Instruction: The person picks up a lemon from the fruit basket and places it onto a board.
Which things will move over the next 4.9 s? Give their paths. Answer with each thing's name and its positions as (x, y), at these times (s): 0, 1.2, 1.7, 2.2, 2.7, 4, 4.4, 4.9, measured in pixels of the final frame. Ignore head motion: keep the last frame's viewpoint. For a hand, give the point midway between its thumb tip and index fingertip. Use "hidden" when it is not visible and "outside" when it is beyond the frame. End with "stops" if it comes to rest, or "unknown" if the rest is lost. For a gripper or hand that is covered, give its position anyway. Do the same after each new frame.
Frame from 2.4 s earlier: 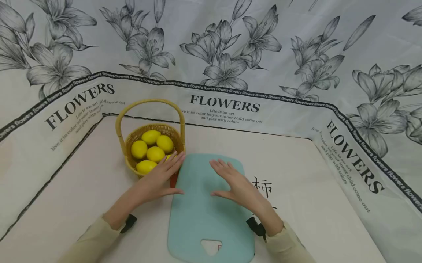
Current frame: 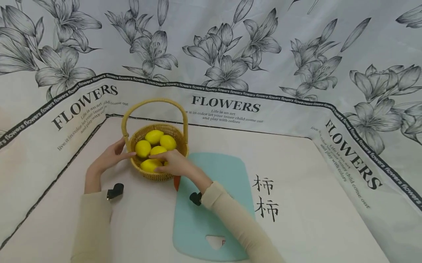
yellow lemon: (151, 166) (153, 157) (165, 154) (196, 156) (196, 166) (192, 174) (191, 179) (190, 183)
right hand: (159, 163) (158, 158) (172, 153) (200, 156) (200, 164) (196, 166) stops

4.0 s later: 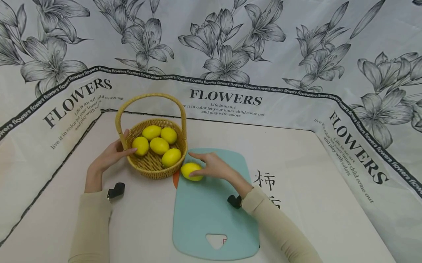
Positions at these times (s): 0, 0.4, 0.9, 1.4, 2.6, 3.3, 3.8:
yellow lemon: (192, 172) (191, 177) (190, 181) stops
right hand: (196, 164) (194, 164) (194, 164) (195, 162) (174, 153) (173, 158) (173, 158)

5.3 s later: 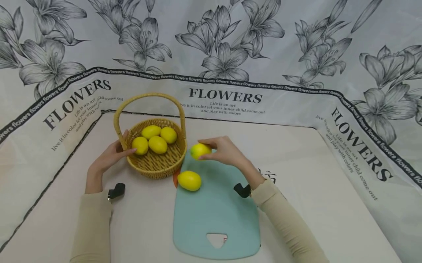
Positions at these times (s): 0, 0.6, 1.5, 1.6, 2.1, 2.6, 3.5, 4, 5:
yellow lemon: (200, 151) (198, 158) (194, 162) (194, 162) (194, 162) (191, 162) stops
right hand: (205, 150) (202, 156) (196, 159) (196, 159) (195, 156) (190, 149) (173, 139) (163, 139) (162, 140)

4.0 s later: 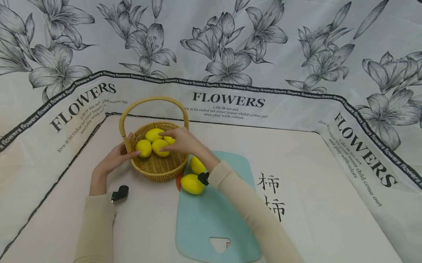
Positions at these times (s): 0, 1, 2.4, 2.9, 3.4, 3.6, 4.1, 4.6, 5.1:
yellow lemon: (161, 148) (161, 148) (160, 150) (160, 150) (161, 148) (162, 146) (165, 144) (170, 144) (180, 145)
right hand: (166, 142) (165, 143) (166, 149) (166, 149) (168, 146) (169, 143) (171, 141) (177, 141) (188, 143)

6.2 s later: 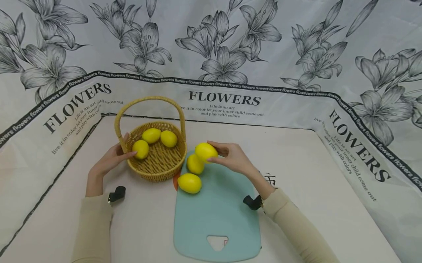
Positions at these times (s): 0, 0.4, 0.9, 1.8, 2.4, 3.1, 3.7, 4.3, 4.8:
yellow lemon: (206, 152) (215, 156) (221, 162) (220, 164) stops
right hand: (214, 150) (223, 154) (227, 159) (226, 162) (227, 158) (218, 148) (204, 147) (187, 145) (173, 144)

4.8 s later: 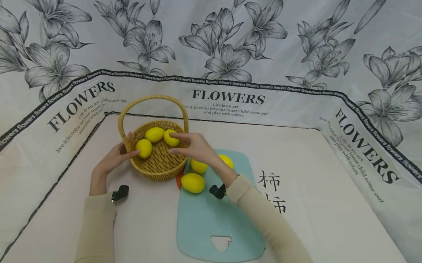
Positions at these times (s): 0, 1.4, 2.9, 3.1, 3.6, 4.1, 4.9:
yellow lemon: (144, 148) (143, 149) (142, 146) (143, 146) (146, 139) (150, 136) (155, 139)
right hand: (176, 143) (147, 137) (148, 144) (149, 144) (153, 138) (157, 135) (162, 138)

